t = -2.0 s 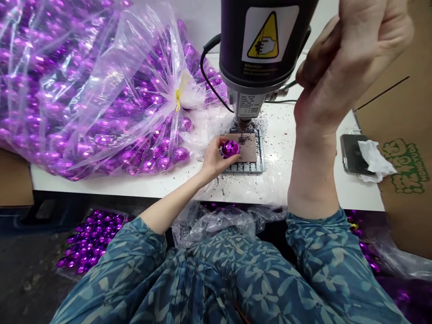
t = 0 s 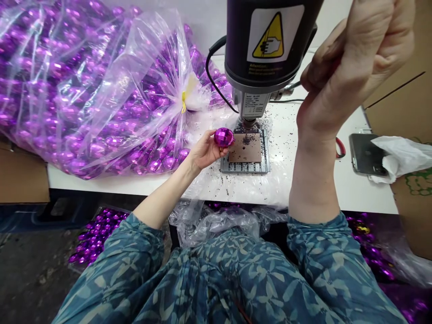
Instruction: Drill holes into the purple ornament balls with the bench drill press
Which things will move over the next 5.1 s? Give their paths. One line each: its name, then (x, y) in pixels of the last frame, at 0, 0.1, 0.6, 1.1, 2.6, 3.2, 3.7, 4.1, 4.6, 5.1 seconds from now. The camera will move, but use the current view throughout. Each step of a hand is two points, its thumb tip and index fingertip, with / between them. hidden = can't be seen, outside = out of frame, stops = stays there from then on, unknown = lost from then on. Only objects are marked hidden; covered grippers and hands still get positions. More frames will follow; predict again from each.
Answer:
shiny purple ornament ball: (223, 138) (227, 139) (237, 140) (245, 144) (242, 144) (212, 207) hidden hidden hidden hidden
shiny purple ornament ball: hidden hidden hidden hidden hidden hidden hidden (208, 105) (220, 130) (238, 140)
left hand: (221, 125)/(230, 136) (222, 125)/(229, 135) (240, 145)/(236, 135) (248, 153)/(243, 135) (246, 151)/(238, 138) (220, 169)/(225, 170) (216, 103)/(218, 99) (212, 115)/(212, 105) (212, 124)/(221, 116) (241, 145)/(236, 130)
right hand: outside/(336, 40) outside/(336, 42) outside/(331, 40) outside/(328, 36) outside/(341, 64) outside/(351, 44) outside/(346, 48) outside/(341, 51) outside/(343, 50) outside/(338, 49)

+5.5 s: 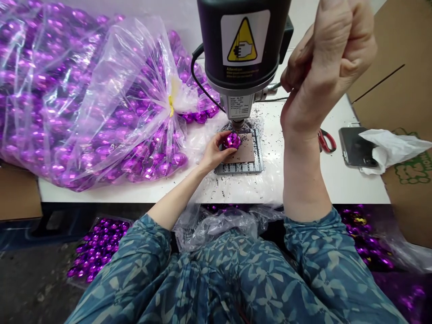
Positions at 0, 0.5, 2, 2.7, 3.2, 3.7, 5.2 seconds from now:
shiny purple ornament ball: (232, 141) (237, 145) (237, 144) (219, 219) hidden hidden hidden
shiny purple ornament ball: hidden hidden (198, 117) (198, 117) (198, 117) (200, 111) (238, 143)
drill press feed lever: (279, 85) (279, 85) (273, 100) (282, 79) (281, 79) (281, 80) (279, 83)
left hand: (236, 149)/(230, 132) (242, 151)/(233, 136) (243, 151)/(234, 137) (223, 224)/(224, 213) (205, 133)/(206, 140) (206, 114)/(203, 106) (241, 151)/(236, 136)
right hand: outside/(308, 43) outside/(300, 37) (302, 103)/(289, 133) outside/(309, 9) outside/(314, 28) outside/(319, 37) outside/(303, 22)

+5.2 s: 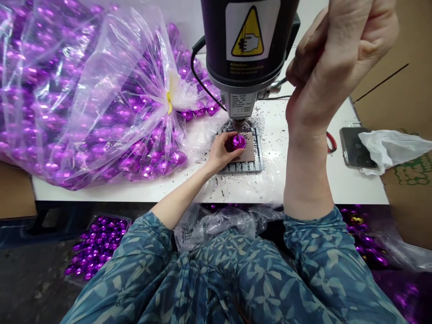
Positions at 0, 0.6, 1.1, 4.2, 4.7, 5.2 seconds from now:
shiny purple ornament ball: hidden hidden hidden hidden (205, 141) (221, 140)
drill press feed lever: (285, 80) (278, 93) (278, 96) (286, 77) (284, 79) (284, 82)
right hand: outside/(313, 14) (337, 67)/(298, 112) (302, 109)/(295, 129) unknown

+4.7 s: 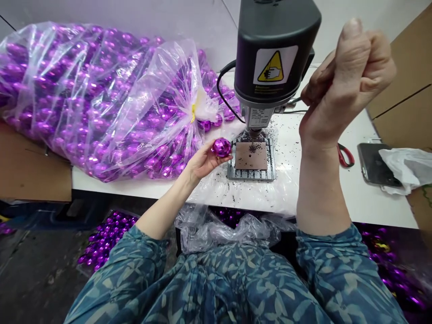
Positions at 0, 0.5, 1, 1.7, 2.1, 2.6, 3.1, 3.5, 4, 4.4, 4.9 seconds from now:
shiny purple ornament ball: (221, 148) (236, 148) (245, 146) (251, 151) (252, 151) (251, 151) (252, 151) (240, 186) hidden hidden hidden
shiny purple ornament ball: hidden hidden hidden hidden hidden hidden hidden hidden hidden (223, 118) (239, 148)
drill press feed lever: (299, 99) (299, 101) (299, 103) (299, 103) (293, 109) (292, 111) (291, 112) (300, 96) stops
left hand: (215, 135)/(224, 139) (234, 144)/(232, 139) (247, 150)/(241, 140) (255, 159)/(250, 145) (255, 159)/(249, 145) (255, 159)/(249, 145) (255, 159)/(250, 146) (249, 192)/(241, 182) (218, 131)/(222, 130) (230, 123)/(226, 116) (238, 150)/(235, 141)
right hand: (369, 21)/(329, 76) (359, 38)/(321, 73) (358, 43)/(322, 59) (355, 44)/(323, 54) (338, 86)/(307, 94) (318, 113)/(314, 135) (319, 112)/(312, 138) (361, 7)/(341, 46) (356, 9)/(350, 54) (358, 11)/(348, 58) (361, 14)/(342, 47)

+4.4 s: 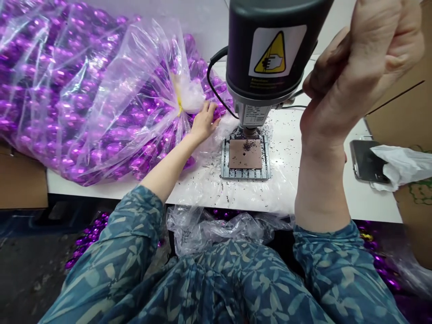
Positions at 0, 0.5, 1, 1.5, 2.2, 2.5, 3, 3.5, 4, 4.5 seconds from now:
shiny purple ornament ball: (215, 112) (233, 146) (242, 148) (246, 149) (246, 149) (245, 149) (231, 194) hidden hidden hidden
shiny purple ornament ball: hidden (206, 121) (206, 121) (206, 121) (206, 121) (206, 121) (206, 121) (206, 121) (207, 114) (235, 146)
drill press feed lever: (301, 92) (300, 93) (299, 94) (297, 105) (292, 107) (290, 110) (302, 90) stops
left hand: (223, 118)/(219, 110) (232, 148)/(228, 138) (246, 156)/(239, 141) (250, 159)/(242, 143) (250, 159)/(242, 143) (250, 159)/(242, 143) (238, 202)/(234, 187) (207, 126)/(209, 128) (214, 120)/(207, 107) (238, 150)/(234, 141)
right hand: outside/(361, 46) outside/(354, 33) outside/(353, 40) (364, 70)/(348, 51) (329, 109)/(321, 138) (319, 123)/(309, 146) outside/(353, 29) outside/(340, 17) outside/(345, 34) outside/(356, 26)

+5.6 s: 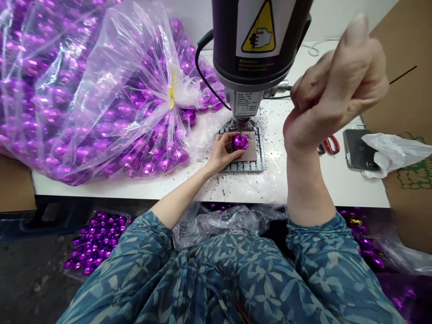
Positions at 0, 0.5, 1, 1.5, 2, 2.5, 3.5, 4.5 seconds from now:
shiny purple ornament ball: (240, 142) (240, 143) (241, 142) (220, 209) hidden hidden hidden hidden
shiny purple ornament ball: (188, 117) (188, 117) (188, 117) (188, 117) (191, 112) (204, 127) (234, 139) (241, 143)
drill press feed lever: (290, 88) (285, 92) (288, 90) (296, 73) (296, 73) (296, 72) (294, 75) (289, 90)
left hand: (244, 152)/(237, 134) (244, 152)/(238, 135) (244, 151)/(238, 135) (231, 219)/(225, 205) (198, 124)/(204, 125) (199, 119)/(203, 114) (237, 146)/(232, 130) (245, 152)/(239, 134)
right hand: (365, 17)/(314, 87) (324, 88)/(306, 119) (337, 56)/(312, 109) outside/(349, 11) outside outside outside/(344, 5) (350, 57)/(311, 63)

